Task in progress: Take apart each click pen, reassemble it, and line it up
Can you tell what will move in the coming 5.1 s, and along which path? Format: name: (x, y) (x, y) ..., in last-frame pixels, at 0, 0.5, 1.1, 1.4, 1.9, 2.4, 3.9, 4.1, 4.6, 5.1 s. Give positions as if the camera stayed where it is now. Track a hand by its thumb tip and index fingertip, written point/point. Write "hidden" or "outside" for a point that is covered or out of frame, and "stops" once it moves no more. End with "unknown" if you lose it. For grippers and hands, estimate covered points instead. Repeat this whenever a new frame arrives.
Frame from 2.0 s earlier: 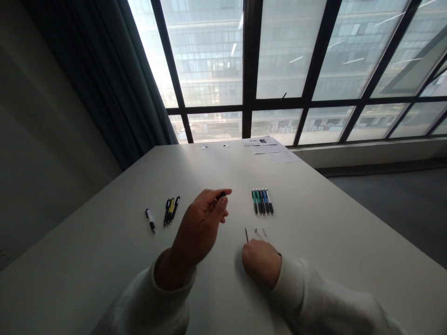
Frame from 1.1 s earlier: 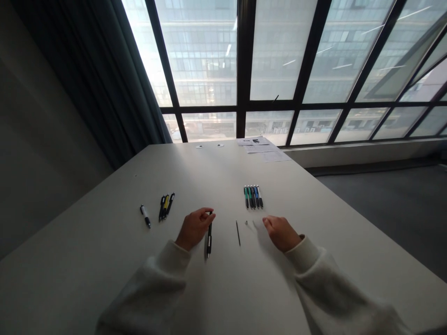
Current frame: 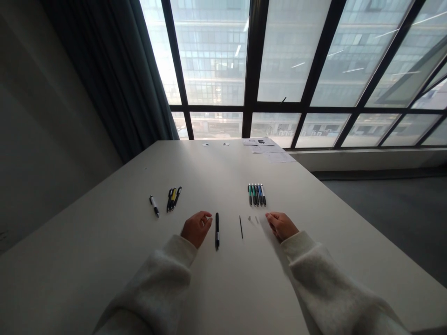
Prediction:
black click pen (barrel): (217, 231) (217, 231) (217, 231) (217, 229) (219, 215) (242, 236) (242, 236) (242, 236) (235, 230) (233, 231)
thin ink refill: (241, 227) (241, 227) (241, 227) (241, 227) (233, 232) (265, 200) (252, 218) (251, 218) hidden hidden
left hand: (212, 218)/(211, 217) (211, 224)/(211, 226) (221, 228)/(212, 237) (222, 233)/(214, 240) (220, 222)/(222, 225) (243, 248)/(239, 249) (243, 249)/(238, 249) (242, 247)/(238, 248) (237, 242)/(235, 242) (236, 240)/(236, 238)
right hand: (265, 213)/(272, 224) (265, 214)/(272, 223) (250, 230)/(253, 237) (241, 238)/(243, 238) (241, 247)/(241, 244) (260, 212)/(261, 213) (255, 215)/(255, 215) (252, 215)/(253, 218) (257, 211)/(256, 205) (260, 223)/(258, 225)

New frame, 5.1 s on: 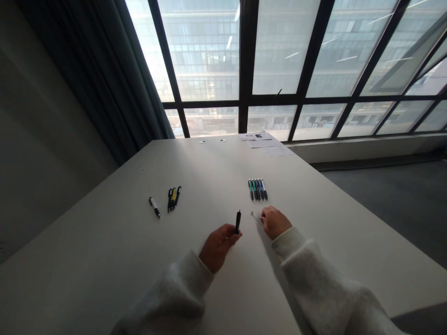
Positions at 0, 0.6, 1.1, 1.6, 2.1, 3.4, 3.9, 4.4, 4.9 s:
black click pen (barrel): (237, 227) (246, 233) (247, 234) (247, 233) (244, 232) (237, 227) stops
silver pen tip cone: (252, 213) (252, 213) (252, 213) (252, 213) (251, 213) (238, 195) (238, 200) (239, 199) (241, 204)
left hand: (241, 235)/(241, 234) (246, 245)/(246, 244) (246, 246)/(246, 245) (247, 246)/(246, 245) (245, 244)/(246, 243) (241, 235)/(240, 234) stops
right hand: (263, 217)/(261, 220) (261, 210)/(258, 206) (263, 207)/(260, 206) (257, 214)/(254, 212) (251, 219)/(248, 213) (241, 199)/(241, 192) (239, 203)/(239, 197) (240, 203)/(239, 197) (242, 208)/(237, 206)

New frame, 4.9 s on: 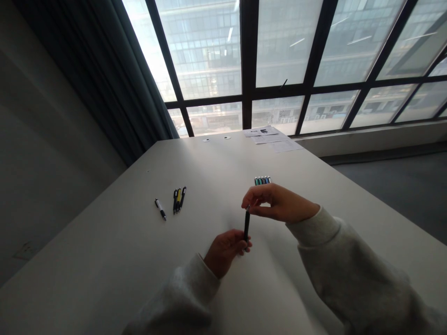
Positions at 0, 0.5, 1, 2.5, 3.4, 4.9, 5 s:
black click pen (barrel): (247, 230) (241, 228) (240, 227) (235, 219) (329, 192) (236, 224) (234, 211)
silver pen tip cone: (248, 208) (254, 205) (254, 207) hidden (324, 120) hidden hidden
left hand: (249, 241)/(250, 239) (236, 229)/(242, 236) (233, 231)/(239, 237) (223, 220)/(225, 219) unknown
right hand: (249, 212)/(245, 209) (257, 208)/(251, 209) (255, 210)/(253, 210) (242, 212)/(269, 221) (335, 179)/(296, 175) (242, 224)/(236, 223) (236, 217)/(233, 216)

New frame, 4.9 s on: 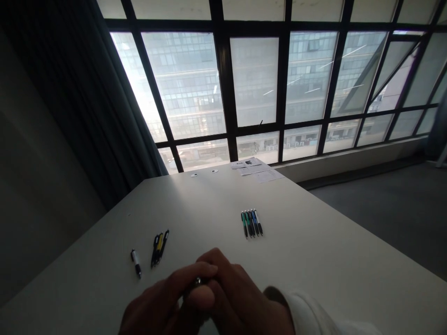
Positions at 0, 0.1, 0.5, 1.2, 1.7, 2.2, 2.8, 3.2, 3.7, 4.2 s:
black click pen (barrel): (198, 283) (201, 266) (197, 255) (223, 235) (234, 227) (239, 223) stops
right hand: (202, 283)/(200, 281) (202, 273)/(201, 272) (209, 272)/(213, 273) (228, 249)/(229, 253) (236, 240)/(238, 244) (240, 236)/(242, 240) (241, 237)/(244, 241) stops

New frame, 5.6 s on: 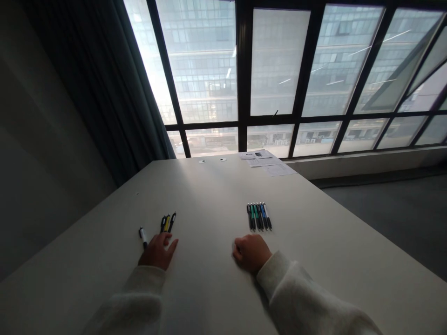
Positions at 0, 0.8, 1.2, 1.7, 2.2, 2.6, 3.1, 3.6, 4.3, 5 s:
black click pen with silver label: (171, 224) (174, 225) (176, 226) (212, 222) (239, 208) (235, 223) (201, 234) (182, 223) (164, 231) (182, 230)
left hand: (177, 238)/(174, 237) (171, 239)/(174, 240) (175, 238)/(172, 238) (193, 232)/(196, 229) (198, 222)/(195, 210) (173, 226)/(174, 212) (149, 233)/(152, 221) (138, 224)/(136, 211) (129, 231)/(128, 223) (137, 229)/(141, 221)
right hand: (237, 248)/(240, 250) (236, 247)/(240, 251) (236, 246)/(239, 251) (241, 214)/(243, 208) (288, 205)/(294, 194) (305, 218)/(317, 208) (292, 215)/(302, 207) (281, 214)/(285, 205) (274, 219)/(275, 213) (278, 218)/(277, 215)

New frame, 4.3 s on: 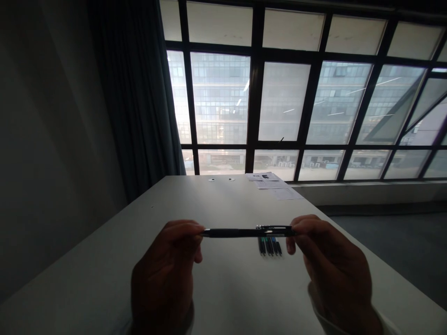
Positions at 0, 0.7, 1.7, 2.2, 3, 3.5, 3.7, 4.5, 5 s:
black click pen with silver label: (248, 232) (252, 233) (254, 233) (254, 234) (252, 236) (254, 240) (255, 241) (240, 236) (243, 248)
left hand: (198, 235)/(198, 229) (203, 234)/(202, 229) (206, 235)/(207, 237) (206, 236)/(209, 241) (204, 234)/(210, 246) (207, 234)/(209, 259) (207, 234)/(206, 263) (231, 238)/(229, 231) (250, 251)/(251, 247)
right hand: (298, 236)/(299, 231) (301, 235)/(300, 232) (302, 232)/(297, 235) (302, 231)/(296, 240) (299, 229)/(298, 252) (299, 230)/(300, 258) (299, 228)/(301, 258) (273, 224)/(276, 253) (268, 239)/(274, 261)

